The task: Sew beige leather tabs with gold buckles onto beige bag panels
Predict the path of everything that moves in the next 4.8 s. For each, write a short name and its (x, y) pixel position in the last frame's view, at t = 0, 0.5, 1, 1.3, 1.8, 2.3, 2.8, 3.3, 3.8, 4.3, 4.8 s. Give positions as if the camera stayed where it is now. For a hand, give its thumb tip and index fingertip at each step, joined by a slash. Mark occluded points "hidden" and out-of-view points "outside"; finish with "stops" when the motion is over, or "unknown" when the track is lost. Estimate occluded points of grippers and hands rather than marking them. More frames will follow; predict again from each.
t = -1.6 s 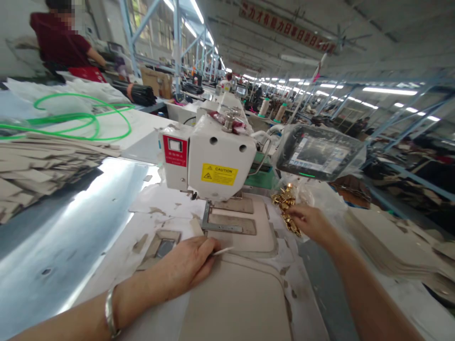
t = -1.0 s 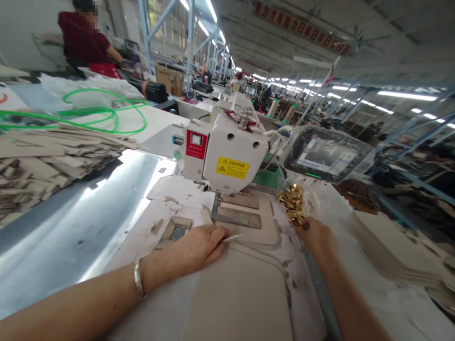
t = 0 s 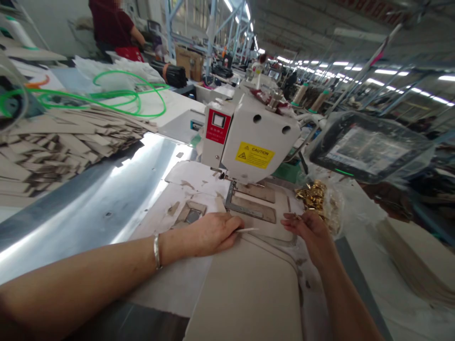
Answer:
beige leather tab: (242, 230) (242, 229) (244, 226) (255, 222) (272, 218) (270, 206) (265, 204) stops
gold buckle: (291, 219) (285, 220) (276, 225) (276, 223) (278, 222) (277, 207) stops
left hand: (235, 234)/(241, 232) (236, 235)/(240, 232) (241, 232)/(241, 229) (249, 226)/(244, 227) (267, 222)/(264, 220) (270, 220)/(269, 203) (264, 220)/(260, 198) (262, 221)/(256, 198) stops
right hand: (291, 219)/(302, 223) (289, 221)/(284, 211) (277, 223)/(278, 223) (278, 220)/(275, 219) (278, 226)/(268, 217) (273, 207)/(276, 211) (272, 202)/(277, 208) (271, 200)/(280, 203) (271, 206)/(282, 211) (274, 201)/(282, 203) (273, 203)/(279, 205)

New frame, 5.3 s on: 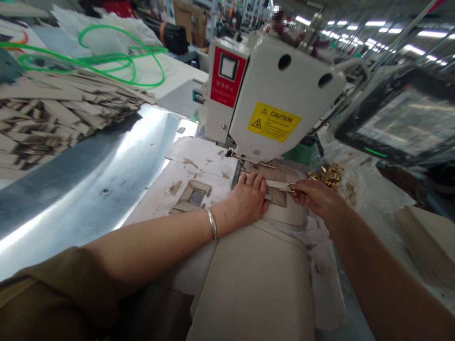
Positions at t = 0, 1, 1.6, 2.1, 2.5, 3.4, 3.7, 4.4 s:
beige bag panel: (277, 203) (277, 203) (277, 203) (277, 203) (277, 203) (228, 183) (232, 180) (268, 193)
beige leather tab: (274, 185) (273, 186) (280, 188) (266, 184) (265, 182) (225, 169) (229, 166) (262, 177)
gold buckle: (290, 189) (287, 191) (287, 192) (288, 190) (287, 190) (249, 177) (251, 172) (283, 185)
left hand: (268, 201)/(265, 180) (267, 201)/(264, 181) (281, 203)/(280, 193) (248, 194)/(251, 183) (250, 196)/(247, 188) (212, 181)/(204, 174) (216, 179)/(209, 172) (230, 193)/(235, 183)
right hand: (286, 185)/(294, 186) (286, 191)/(290, 189) (287, 189)/(291, 190) (287, 190)/(290, 191) (288, 189)/(291, 192) (249, 176)/(252, 179) (252, 173)/(254, 175) (282, 183)/(284, 185)

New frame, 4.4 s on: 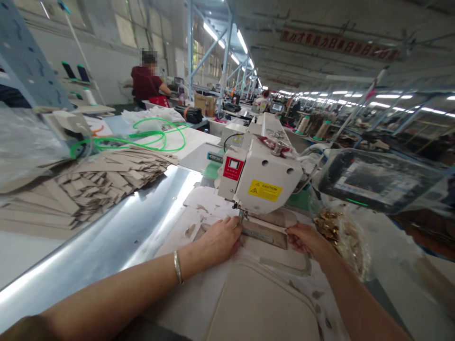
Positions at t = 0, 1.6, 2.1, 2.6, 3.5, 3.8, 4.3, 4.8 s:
beige bag panel: (272, 242) outside stops
beige bag panel: (263, 309) outside outside (284, 247) (274, 245) (274, 246) (273, 242) (275, 242)
left hand: (239, 242)/(242, 232) (258, 311)/(261, 309) (273, 306)/(276, 270) (271, 323)/(267, 274) (268, 302)/(262, 263) (270, 301)/(268, 266) (274, 295)/(275, 264) (265, 291)/(266, 264)
right hand: (286, 231)/(287, 232) outside outside/(375, 340) (309, 242)/(306, 239) (302, 282)/(294, 258) (293, 296)/(286, 267) (285, 292)/(278, 266) (304, 289)/(304, 283)

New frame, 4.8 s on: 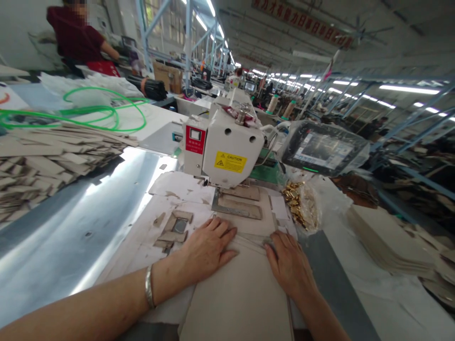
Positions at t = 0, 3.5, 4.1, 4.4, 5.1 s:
right hand: (268, 245)/(269, 241) (258, 209)/(258, 209) (257, 219)/(249, 210) (258, 216)/(254, 215) (254, 202)/(257, 209)

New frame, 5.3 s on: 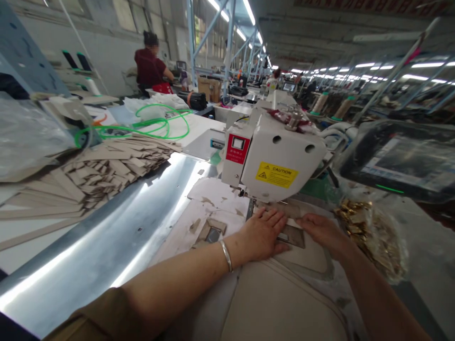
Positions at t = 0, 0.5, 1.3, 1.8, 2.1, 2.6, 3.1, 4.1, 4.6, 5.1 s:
beige bag panel: (295, 242) (295, 242) (295, 242) (295, 242) (295, 242) (295, 242) (295, 242) (295, 242) (295, 242) (278, 239)
beige leather tab: (292, 223) (282, 220) (293, 223) (294, 224) (297, 222) (298, 224) (298, 224) (284, 222) (283, 220) (270, 216)
gold buckle: hidden hidden hidden (302, 225) (306, 222) (309, 227) (308, 227) (304, 229) (304, 226) (290, 223)
left hand: (291, 247)/(287, 217) (282, 245)/(267, 214) (291, 245)/(288, 221) (295, 247)/(293, 224) (295, 248)/(294, 220) (295, 247)/(294, 221) (295, 247)/(294, 221) (277, 242)/(267, 222) (274, 238)/(264, 225) (253, 230)/(248, 221)
right hand: (297, 220)/(302, 229) (296, 220)/(304, 228) (299, 223)/(307, 229) (298, 225)/(307, 231) (302, 222)/(309, 225) (302, 222)/(307, 219) (300, 222)/(306, 222) (302, 226)/(306, 229) (305, 226)/(309, 231) (289, 221)/(293, 225)

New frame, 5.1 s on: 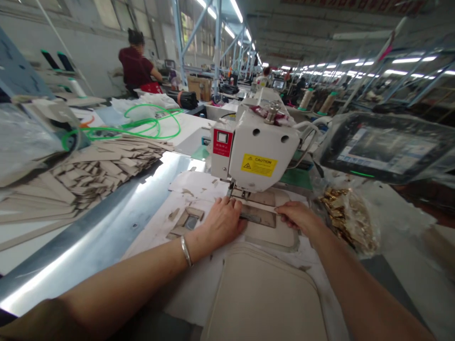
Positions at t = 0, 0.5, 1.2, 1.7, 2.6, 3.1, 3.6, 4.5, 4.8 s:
beige bag panel: (263, 224) (238, 214) (256, 215) (275, 223) (367, 243) outside stops
beige bag panel: (267, 301) (267, 301) (267, 301) (267, 301) (267, 301) outside (332, 331) (281, 224) (274, 221)
beige leather tab: (259, 207) (236, 199) (252, 201) (269, 206) hidden hidden hidden hidden hidden
gold buckle: (277, 211) (254, 204) (272, 206) (290, 211) (416, 249) hidden hidden hidden hidden
left hand: (244, 219)/(238, 212) (224, 214)/(216, 207) (238, 219)/(234, 209) (246, 225)/(244, 216) (281, 292)/(282, 261) (282, 287)/(291, 292) (280, 275)/(287, 259) (270, 281)/(261, 243) (270, 275)/(263, 244)
right hand: (277, 210)/(280, 213) (254, 204)/(256, 206) (272, 204)/(273, 206) (289, 209)/(292, 211) (413, 254)/(408, 254) outside/(437, 338) (373, 282)/(364, 266) (300, 204)/(302, 196) (306, 242)/(299, 227)

